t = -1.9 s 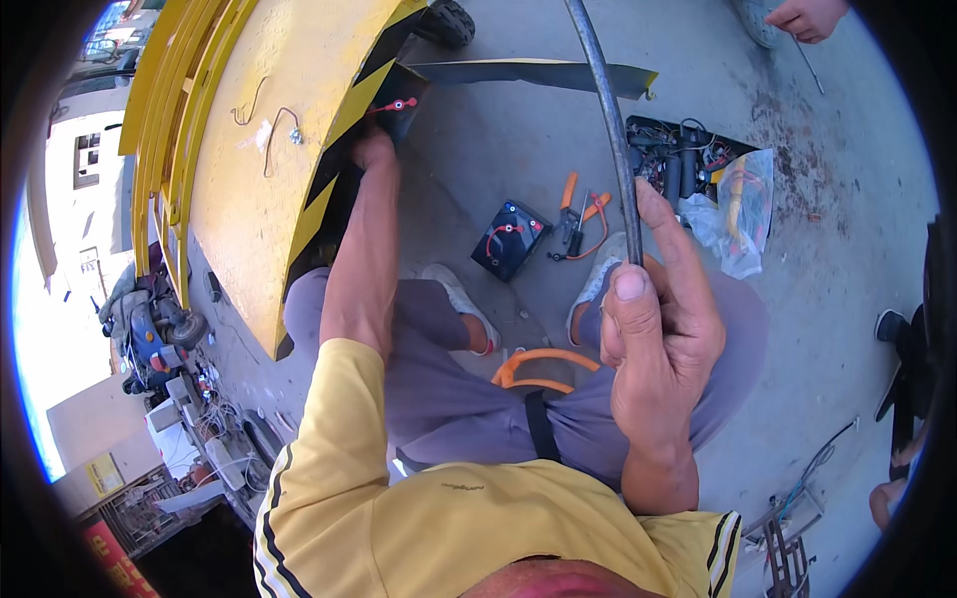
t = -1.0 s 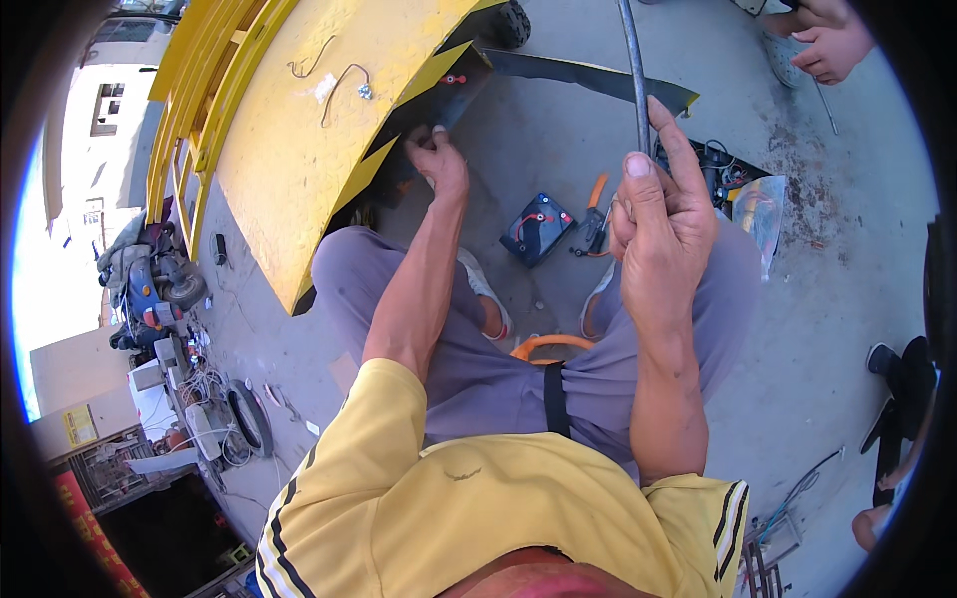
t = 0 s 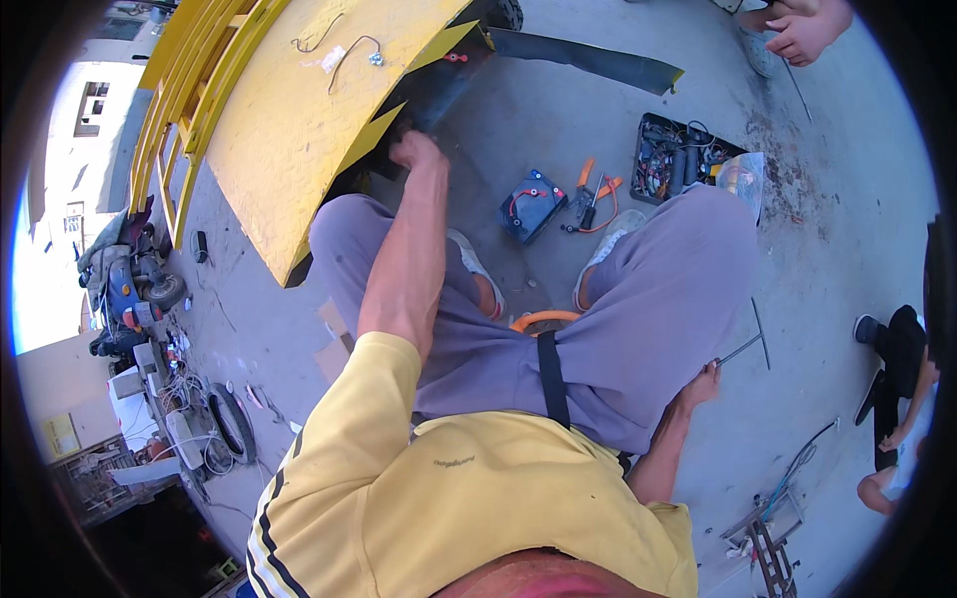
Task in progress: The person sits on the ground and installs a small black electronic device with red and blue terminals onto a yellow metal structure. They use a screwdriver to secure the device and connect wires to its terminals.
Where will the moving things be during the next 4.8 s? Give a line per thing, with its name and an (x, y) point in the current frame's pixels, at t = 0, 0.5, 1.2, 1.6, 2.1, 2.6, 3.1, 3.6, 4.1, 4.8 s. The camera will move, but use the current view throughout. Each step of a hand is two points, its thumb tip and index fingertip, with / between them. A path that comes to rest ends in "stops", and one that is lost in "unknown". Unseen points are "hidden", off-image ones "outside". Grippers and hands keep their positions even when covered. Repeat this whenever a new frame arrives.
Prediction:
metal T-handle socket wrench: (739, 350) (742, 357) hidden hidden hidden hidden (735, 330) stops
left hand: (402, 127)/(409, 123) (401, 139)/(408, 131) (413, 137)/(422, 136) (429, 134)/(431, 133) (424, 129)/(428, 125) (454, 116)/(458, 125) (425, 75)/(404, 81) (414, 64)/(392, 71) (403, 75)/(387, 78) (407, 72)/(400, 78)
right hand: (711, 361)/(714, 353) (765, 353)/(771, 344) (388, 452)/(409, 421) (387, 429)/(417, 399) (469, 277)/(476, 268) (470, 272)/(480, 267) (489, 257)/(500, 254) (502, 248)/(514, 247) (511, 239)/(525, 234) (475, 219)/(487, 206)

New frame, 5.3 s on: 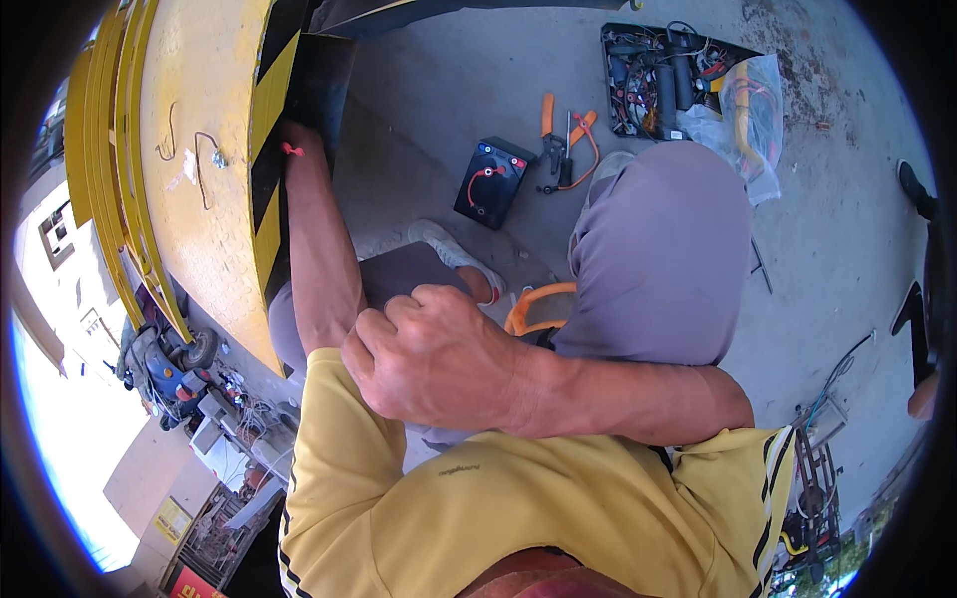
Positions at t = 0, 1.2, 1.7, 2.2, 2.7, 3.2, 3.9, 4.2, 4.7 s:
long red power lead with terminal boot: (292, 149) (292, 149) (292, 149) (292, 149) (292, 149) (296, 136) (288, 171) (286, 171) (281, 193)
left hand: (282, 98)/(283, 100) (284, 115)/(291, 114) (289, 119)/(297, 119) (301, 111)/(305, 118) (300, 109)/(303, 112) (322, 102)/(330, 101) (329, 120)/(334, 120) (330, 124)/(333, 124) (325, 124)/(325, 123)
right hand: (393, 356)/(398, 349) (398, 307)/(402, 309) (406, 291)/(409, 290) (444, 265)/(441, 261) (432, 250)/(439, 240) (318, 138)/(334, 112) (299, 163)/(312, 165) (299, 170)/(313, 171) (298, 195)/(311, 199)

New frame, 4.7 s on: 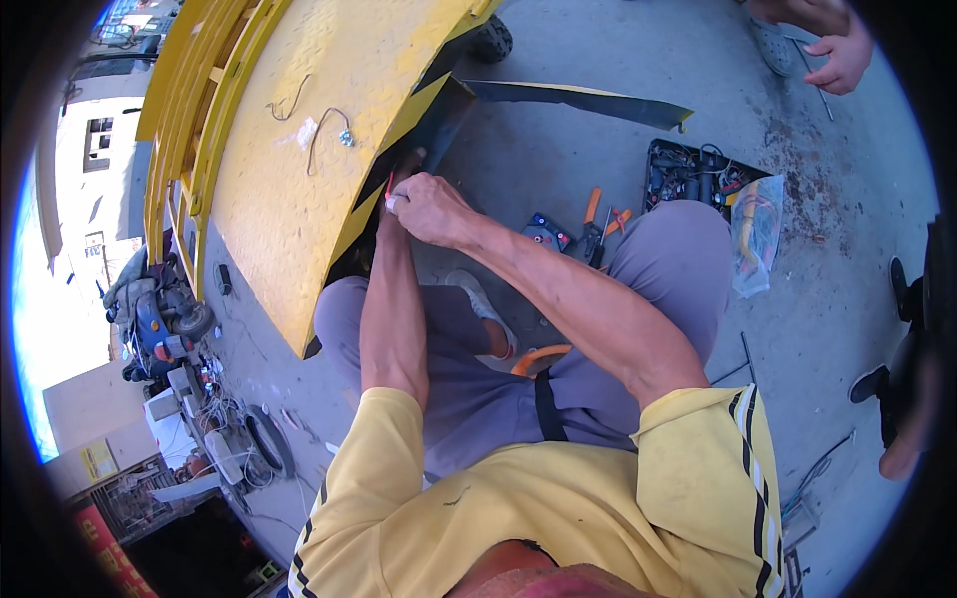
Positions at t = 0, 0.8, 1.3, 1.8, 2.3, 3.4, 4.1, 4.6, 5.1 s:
black battery with red and blue terminals: (543, 239) (543, 239) (543, 239) (543, 239) (543, 239) (543, 239) (553, 240) (541, 250) (518, 261)
long red power lead with terminal boot: (390, 187) (433, 153) (435, 160) (445, 162) (438, 161) stops
short red jumper wire: (525, 241) (525, 241) (525, 241) (525, 241) (525, 241) (525, 241) (512, 227) (505, 218) (497, 225)
left hand: (412, 157)/(409, 158) (437, 133)/(422, 132) (420, 150)/(422, 152) (433, 145)/(443, 140) (437, 148)/(443, 141) (442, 136)/(455, 126) (554, 256)/(532, 219) (501, 224)/(497, 220) (450, 170)/(441, 174)
right hand: (395, 198)/(399, 207) (430, 170)/(435, 179) (465, 164)/(459, 158) (466, 159)/(463, 158) (464, 150)/(459, 157) (515, 141)/(519, 153) (570, 220)/(575, 229) (566, 222)/(583, 232) (499, 149)/(498, 138)

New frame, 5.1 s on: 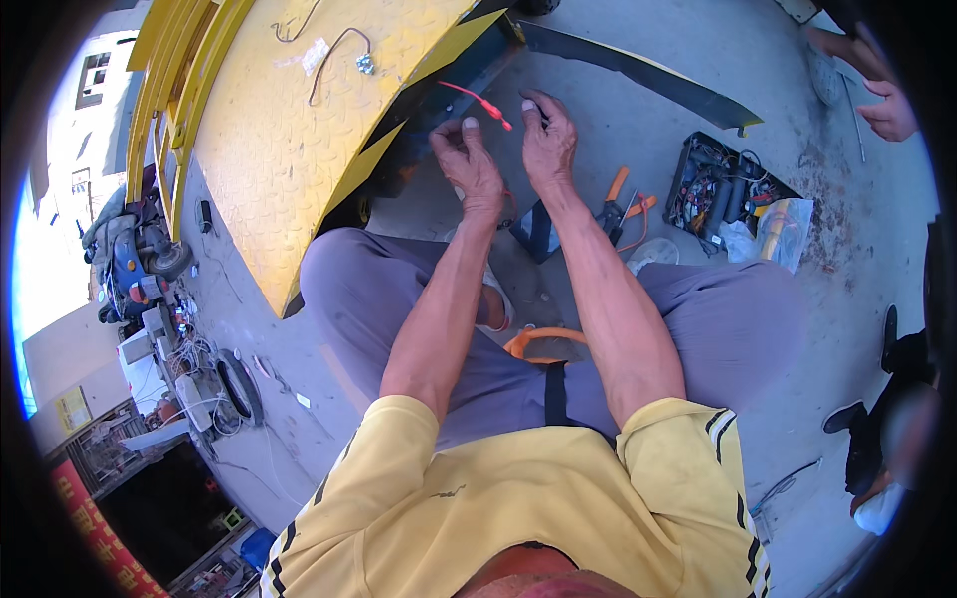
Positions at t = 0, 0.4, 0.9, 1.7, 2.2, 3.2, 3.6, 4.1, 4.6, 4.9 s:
black battery with red and blue terminals: (537, 232) (561, 218) (558, 214) (513, 162) (480, 123) (482, 97) (482, 99) (484, 97) (493, 99) (487, 104)
left hand: (475, 120)/(463, 123) (563, 222)/(536, 174) (579, 234)/(562, 184) (490, 134)/(482, 133) (489, 130)/(474, 128) (469, 103)/(454, 122) (470, 126)/(463, 121) (417, 146)/(419, 139) (399, 127)/(392, 120) (410, 130)/(408, 131)
right hand: (533, 106)/(533, 95) (603, 192)/(605, 200) (601, 210)/(589, 226) (532, 152)/(570, 112) (518, 100)/(529, 70) (510, 68)/(544, 68) (499, 65)/(534, 67) (499, 68)/(539, 75) stops

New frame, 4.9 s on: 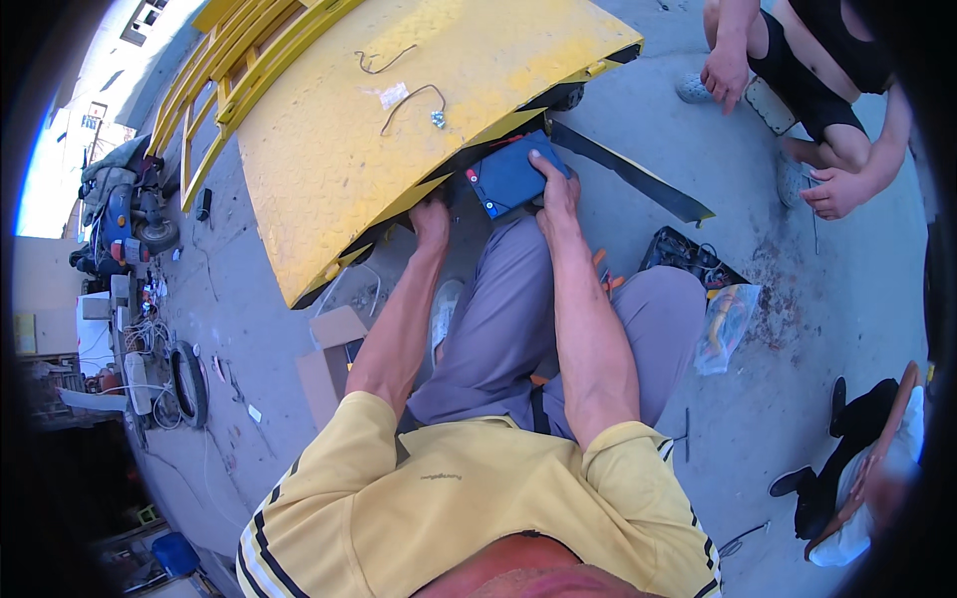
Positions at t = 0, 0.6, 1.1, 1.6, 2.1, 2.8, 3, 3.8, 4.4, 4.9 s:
black battery with red and blue terminals: (516, 175) (520, 175) (538, 171) (529, 180) (513, 173) stops
long red power lead with terminal boot: hidden hidden hidden hidden hidden (464, 196) (471, 193) (464, 184) (463, 185) (469, 174)
left hand: (437, 181)/(435, 182) (463, 152)/(444, 147) (486, 154)/(480, 149) (467, 160)/(467, 151) (456, 167)/(442, 160) (456, 181)/(452, 170) (461, 180)/(454, 165) (473, 201)/(465, 178) (466, 200)/(459, 184) (472, 183)/(461, 173)

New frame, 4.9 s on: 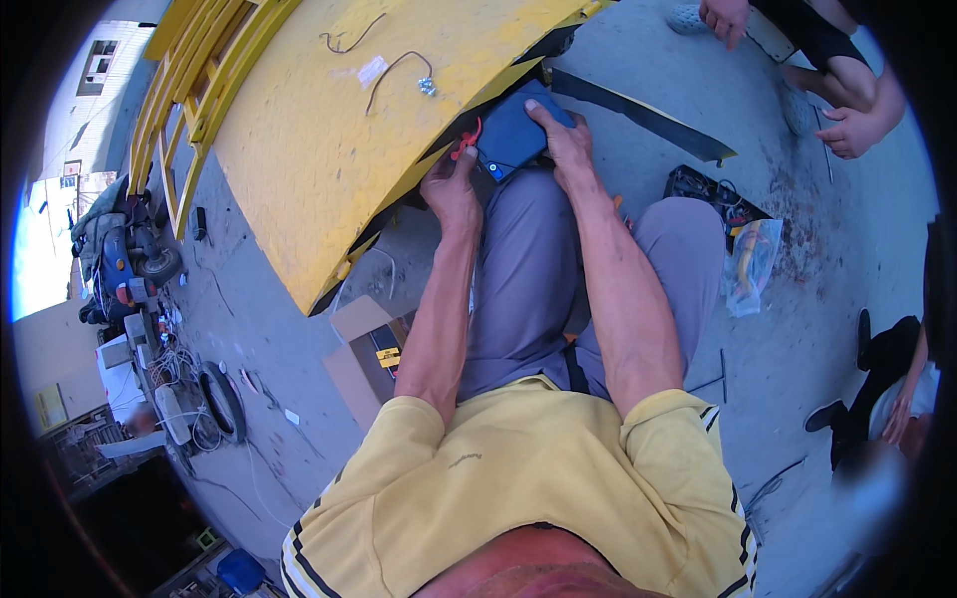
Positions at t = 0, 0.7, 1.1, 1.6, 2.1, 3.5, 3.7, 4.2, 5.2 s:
small silver terminal screw: hidden hidden hidden hidden hidden hidden (437, 90) (448, 85) (478, 141)
left hand: (471, 148)/(457, 139) (476, 143)/(459, 134) (479, 140)/(467, 137) (479, 144)/(467, 143) (476, 141)/(464, 140) (486, 144)/(474, 143) stops
right hand: (527, 106)/(557, 113) (519, 101)/(562, 113) (517, 111)/(565, 106) (488, 130)/(559, 89) (480, 126)/(550, 84) (490, 101)/(500, 82) (448, 93)/(453, 78) (454, 87)/(459, 79) (492, 134)/(491, 131)

